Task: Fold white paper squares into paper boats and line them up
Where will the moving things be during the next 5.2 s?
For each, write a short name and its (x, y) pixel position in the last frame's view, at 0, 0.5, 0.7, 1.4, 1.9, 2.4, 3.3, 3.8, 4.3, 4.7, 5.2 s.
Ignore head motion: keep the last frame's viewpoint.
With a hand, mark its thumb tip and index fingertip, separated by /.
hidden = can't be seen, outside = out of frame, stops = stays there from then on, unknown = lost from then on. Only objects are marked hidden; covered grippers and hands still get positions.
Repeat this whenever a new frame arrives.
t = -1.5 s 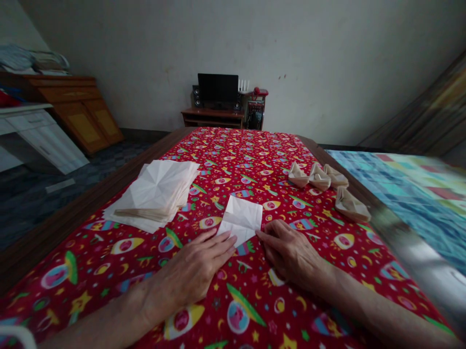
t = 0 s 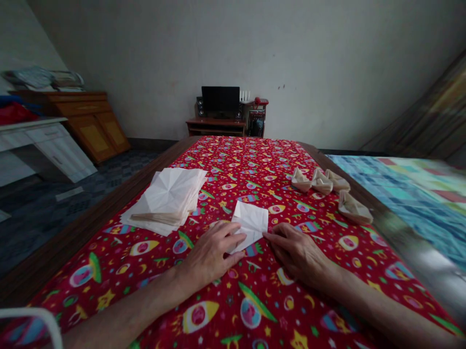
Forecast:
folded white paper: (249, 223) (250, 222) (250, 223) (245, 232) (243, 230) (239, 227) (237, 225) (237, 225) (237, 224) (241, 225) (242, 226)
left hand: (242, 251)/(247, 237) (236, 245)/(242, 244) (228, 236)/(235, 236) (222, 244)/(239, 238) (211, 253)/(237, 242) (217, 251)/(236, 245) (217, 252)/(239, 244) (219, 254)/(241, 245) (217, 255)/(241, 242) (217, 256)/(242, 243) (221, 253)/(241, 245)
right hand: (276, 244)/(264, 242) (271, 215)/(266, 205) (272, 222)/(267, 208) (261, 265)/(247, 253) (253, 266)/(242, 258) (249, 234)/(254, 244) (245, 231)/(256, 237) (246, 230)/(255, 237) (247, 228)/(251, 231) (244, 276)/(234, 251) (267, 262)/(257, 249)

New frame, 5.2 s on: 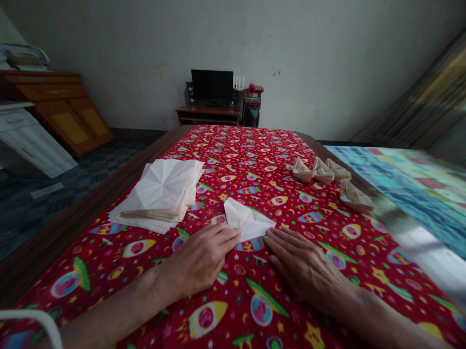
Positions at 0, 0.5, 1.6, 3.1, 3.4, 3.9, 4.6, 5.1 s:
left hand: (225, 249)/(247, 240) (236, 221)/(243, 201) (239, 217)/(244, 204) (230, 233)/(257, 228) (232, 238)/(259, 232) (224, 243)/(253, 229) (206, 223)/(229, 216) (232, 206)/(225, 208)
right hand: (275, 257)/(263, 244) (268, 230)/(271, 225) (260, 230)/(267, 226) (260, 248)/(256, 237) (258, 250)/(254, 232) (255, 251)/(255, 233) (254, 251)/(255, 232) (256, 242)/(256, 235)

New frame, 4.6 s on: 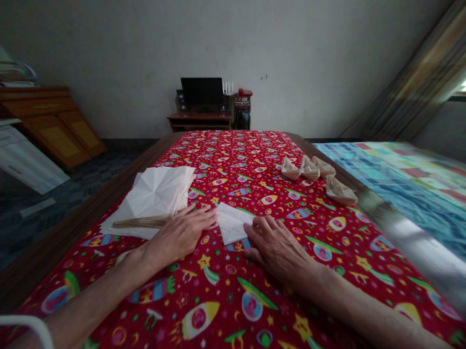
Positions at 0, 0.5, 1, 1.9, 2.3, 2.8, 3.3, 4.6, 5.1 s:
folded white paper: (234, 223) (234, 223) (234, 221) (253, 231) (252, 231) (251, 228) (250, 225) (251, 227) (254, 225)
left hand: (198, 227)/(220, 219) (223, 209)/(216, 211) (229, 214)/(229, 211) (233, 224)/(243, 199) (239, 257)/(252, 235) (238, 238)/(243, 240) (234, 226)/(231, 232) (233, 224)/(224, 230) (257, 250)/(264, 231)
right hand: (246, 251)/(247, 232) (247, 241)/(247, 235) (244, 242)/(249, 235) (259, 225)/(267, 240) (262, 223)/(265, 222) (264, 251)/(263, 244) (272, 232)/(272, 238) (279, 237)/(278, 238) (279, 237)/(279, 238)

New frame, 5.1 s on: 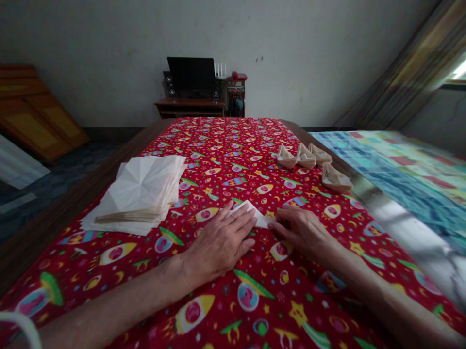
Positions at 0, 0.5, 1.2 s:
left hand: (252, 240)/(260, 221) (255, 248)/(261, 225) (223, 234)/(229, 218)
right hand: (275, 226)/(275, 227) (269, 236)/(251, 215) (262, 239)/(256, 229)

